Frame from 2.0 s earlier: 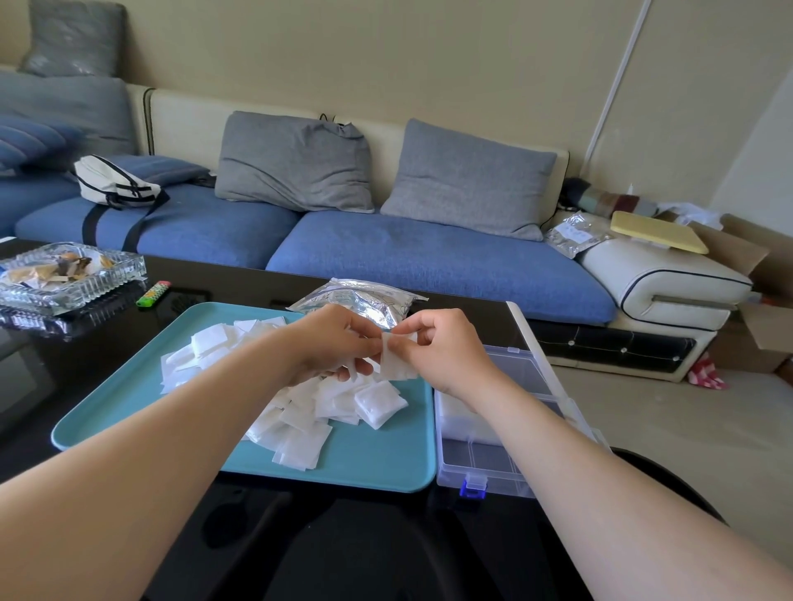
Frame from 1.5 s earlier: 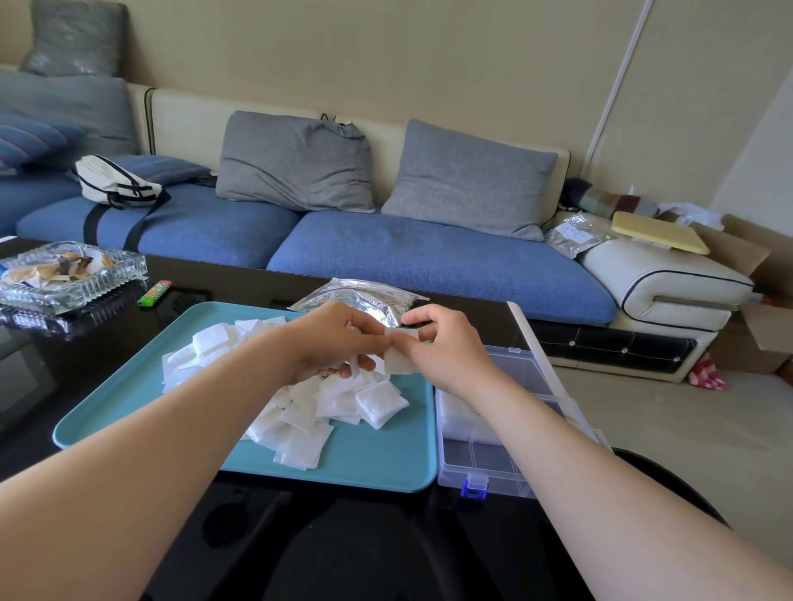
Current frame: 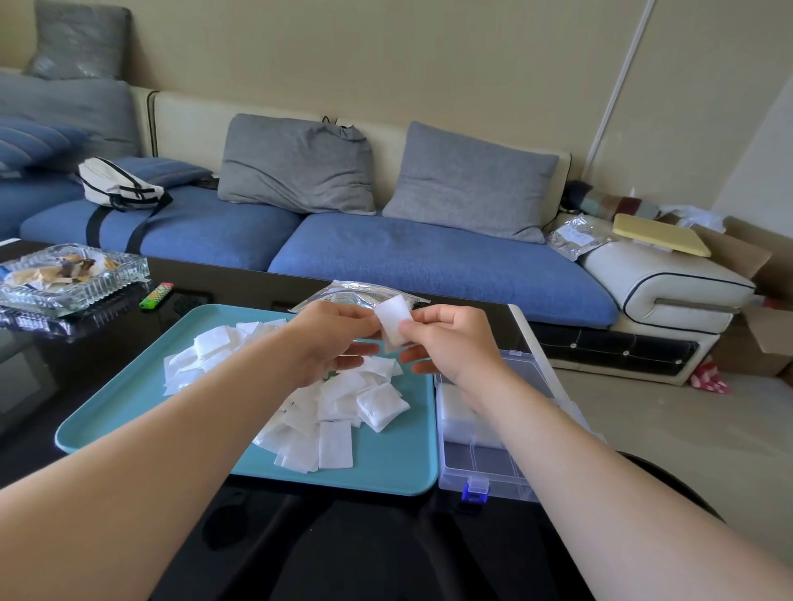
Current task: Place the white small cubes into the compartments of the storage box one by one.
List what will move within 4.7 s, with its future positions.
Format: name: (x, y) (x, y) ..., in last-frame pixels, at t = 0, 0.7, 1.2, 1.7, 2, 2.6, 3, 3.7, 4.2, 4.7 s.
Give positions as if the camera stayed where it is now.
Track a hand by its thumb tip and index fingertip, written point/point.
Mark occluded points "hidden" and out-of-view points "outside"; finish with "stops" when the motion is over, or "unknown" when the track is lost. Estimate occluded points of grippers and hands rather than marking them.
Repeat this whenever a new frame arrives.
small stack of white square pads: (394, 320) (401, 326) (367, 332) (374, 335) (369, 313) (405, 334) (393, 338) (380, 335) (398, 339) (400, 338)
white square pad: (382, 405) (382, 405) (379, 405) (377, 405) (399, 355) (409, 331) hidden hidden hidden hidden
white square pad: hidden hidden hidden hidden (387, 419) (387, 419) (387, 419) (384, 421) (401, 338) hidden
left hand: (380, 322)/(382, 323) (389, 317)/(393, 321) (359, 329)/(355, 320) (367, 328)/(363, 323) (363, 309)/(358, 303) (403, 325)/(406, 326) (388, 334)/(388, 332) (363, 326)/(365, 318) (388, 337)/(392, 325) (408, 329)/(401, 327)
right hand: (404, 327)/(404, 322) (407, 332)/(407, 331) (372, 407)/(399, 410) (394, 402)/(392, 399) (415, 345)/(402, 351) (420, 317)/(411, 321) (403, 327)/(416, 325) (380, 421)/(381, 414) (401, 337)/(409, 337) (397, 332)/(415, 331)

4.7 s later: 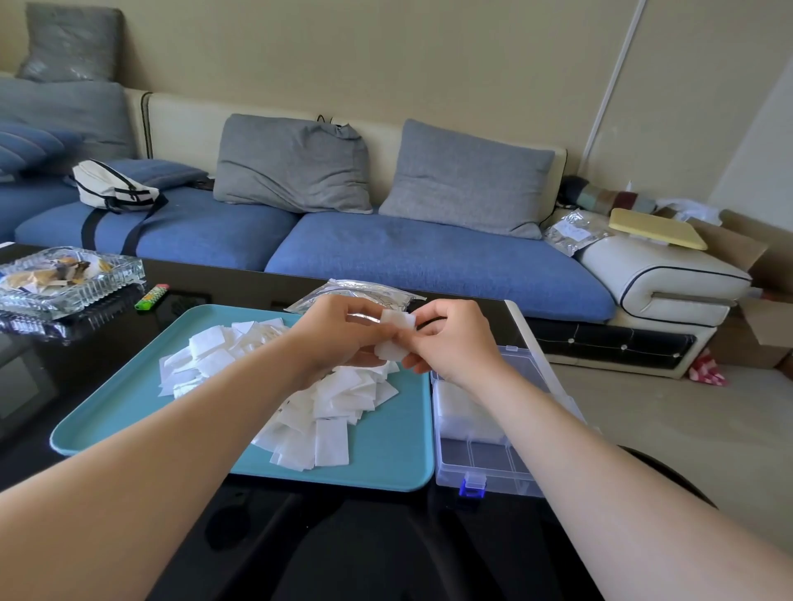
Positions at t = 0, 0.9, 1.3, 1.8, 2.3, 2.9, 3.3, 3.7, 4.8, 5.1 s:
small stack of white square pads: (394, 335) (376, 336) (383, 328) (388, 334) (401, 329) (446, 329) (495, 400) (486, 410) hidden hidden
white square pad: (331, 441) (343, 450) (365, 385) (410, 320) (403, 327) hidden hidden hidden hidden hidden
left hand: (402, 326)/(395, 323) (367, 329)/(367, 323) (374, 333)/(374, 326) (393, 328)/(394, 320) (395, 312)/(402, 319) (412, 344)/(412, 333) (469, 406)/(476, 398) (459, 412)/(462, 405) (358, 397)/(353, 370) (353, 426)/(350, 383)
right hand: (391, 329)/(410, 328) (358, 456)/(368, 440) (365, 398)/(364, 381) (409, 317)/(410, 330) (392, 321)/(411, 349) (449, 325)/(445, 321) (498, 382)/(509, 372) (485, 410)/(510, 389) (419, 384)/(417, 383) (385, 391)/(377, 359)

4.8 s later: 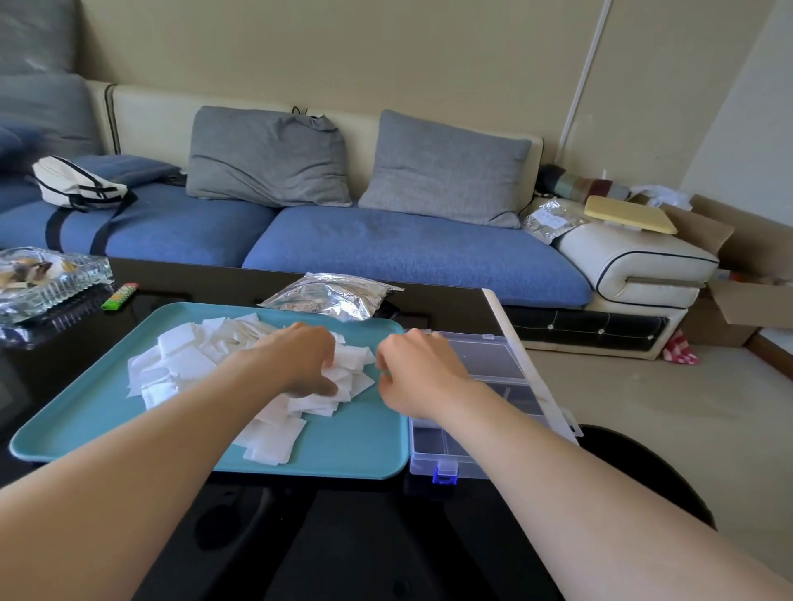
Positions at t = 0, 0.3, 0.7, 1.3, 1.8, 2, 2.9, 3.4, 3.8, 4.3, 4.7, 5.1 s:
small stack of white square pads: hidden hidden hidden (371, 338) (375, 345) (365, 339) (372, 332) (366, 337) (367, 332) (383, 321) (378, 309) (341, 328)
left hand: (332, 389)/(327, 363) (328, 418)/(324, 375) (325, 409)/(313, 385) (324, 365)/(332, 358) (330, 323)/(336, 326) (337, 319)/(341, 331) (354, 333)/(368, 330) (360, 318)/(369, 332) (358, 316)/(366, 330) (370, 311)/(381, 318) (359, 313)/(387, 319) (336, 328)/(379, 312)
right hand: (392, 373)/(390, 372) (359, 382)/(350, 351) (365, 367)/(346, 344) (381, 327)/(370, 336) (380, 331)/(372, 322) (369, 328)/(372, 318) (373, 310)/(376, 299) (365, 310)/(373, 306) (370, 305)/(368, 304) (371, 297)/(379, 290) (370, 293)/(362, 305) (335, 346)/(337, 295)

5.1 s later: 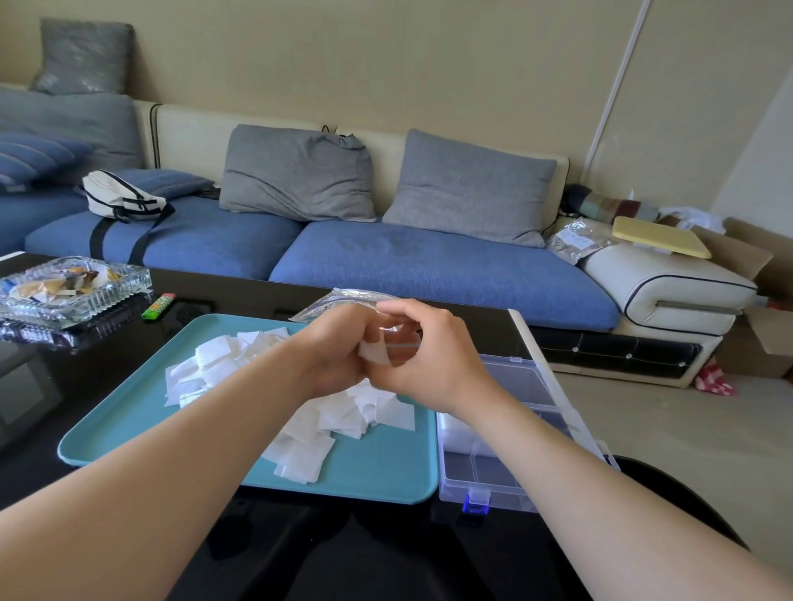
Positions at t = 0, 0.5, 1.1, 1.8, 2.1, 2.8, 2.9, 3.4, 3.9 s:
small stack of white square pads: (375, 348) (384, 340) (396, 330) (394, 336) (399, 336) (413, 316) (413, 315) (406, 313) (403, 327)
left hand: (371, 348)/(412, 333) (378, 335)/(412, 343) (388, 322)/(415, 330) (387, 322)/(413, 333) (391, 320)/(417, 333) (398, 308)/(422, 320) (399, 307)/(423, 319) (405, 315)/(424, 323) (394, 334)/(386, 323)
right hand: (370, 367)/(373, 315) (372, 368)/(381, 323) (379, 352)/(393, 317) (386, 359)/(395, 310) (387, 359)/(402, 322) (397, 335)/(413, 310) (397, 333)/(412, 309) (393, 329)/(400, 306) (411, 325)/(418, 347)

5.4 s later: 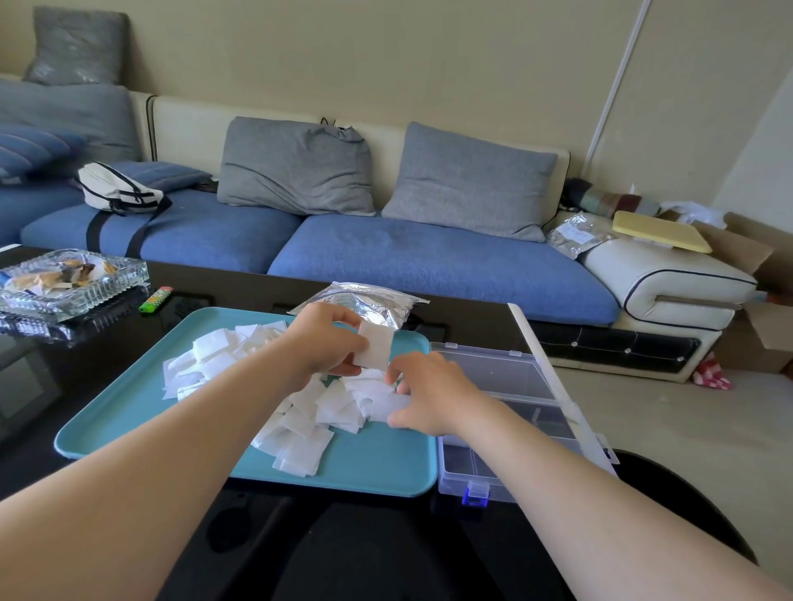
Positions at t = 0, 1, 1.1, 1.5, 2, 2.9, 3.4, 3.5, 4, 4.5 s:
small stack of white square pads: (373, 346) (404, 334) (405, 334) (395, 337) (366, 334) (390, 348) (394, 342) (384, 341) (344, 326) (339, 320)
white square pad: (389, 406) (405, 334) (406, 334) hidden hidden hidden hidden hidden hidden hidden
white square pad: hidden hidden hidden (375, 389) (373, 392) (397, 346) (397, 339) hidden hidden hidden
white square pad: hidden hidden hidden hidden hidden hidden hidden hidden (348, 370) (355, 356)
left hand: (366, 345)/(364, 327) (392, 334)/(402, 330) (394, 334)/(401, 328) (389, 332)/(391, 330) (358, 332)/(362, 326) (392, 343)/(399, 336) (397, 337)/(400, 334) (381, 336)/(383, 331) (332, 326)/(331, 308) (322, 317)/(324, 300)
right hand: (395, 412)/(389, 384) (407, 329)/(409, 337) (407, 328)/(408, 337) (392, 334)/(402, 350) (369, 401)/(390, 382) (407, 337)/(404, 337) (401, 329)/(405, 320) (408, 330)/(402, 327) (343, 378)/(359, 366) (371, 341)/(378, 367)

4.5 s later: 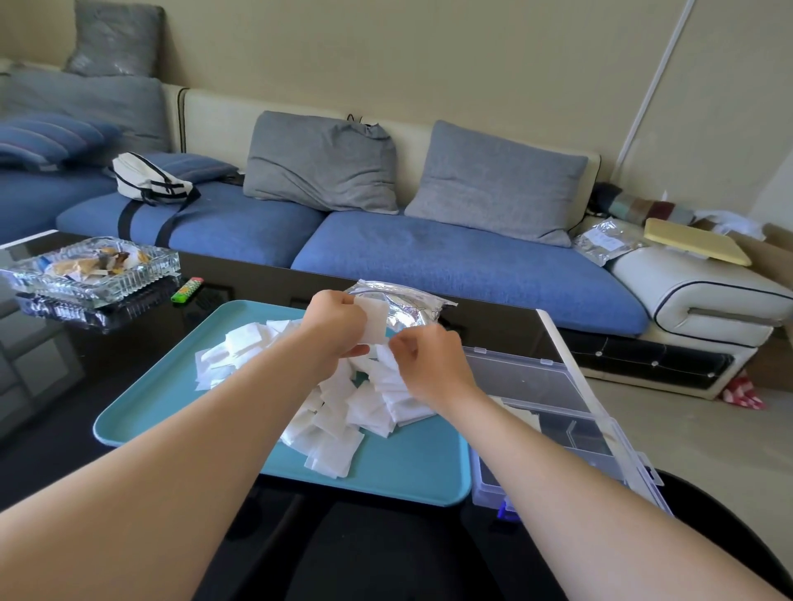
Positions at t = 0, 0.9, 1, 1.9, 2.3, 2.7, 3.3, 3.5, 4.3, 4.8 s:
small stack of white square pads: (370, 320) (429, 336) (433, 337) (526, 415) (524, 423) (521, 428) hidden hidden hidden hidden
white square pad: (387, 357) (432, 333) (435, 333) hidden hidden hidden hidden hidden hidden hidden
small bunch of white square pads: hidden hidden hidden hidden hidden hidden hidden hidden (398, 358) (418, 338)
left hand: (355, 316)/(356, 299) (427, 325)/(420, 325) (426, 326)/(422, 325) (502, 424)/(504, 413) (499, 426)/(500, 421) (494, 427)/(496, 426) (378, 373)/(401, 388) (398, 399)/(382, 387) (389, 364)/(392, 355) (410, 323)/(412, 325)
right hand: (403, 343)/(410, 370) (451, 317)/(436, 322) (452, 310)/(439, 325) (541, 411)/(520, 404) (522, 422)/(530, 398) (525, 424)/(520, 420) (466, 394)/(455, 378) (437, 395)/(433, 382) (428, 362)/(406, 342) (449, 332)/(437, 326)

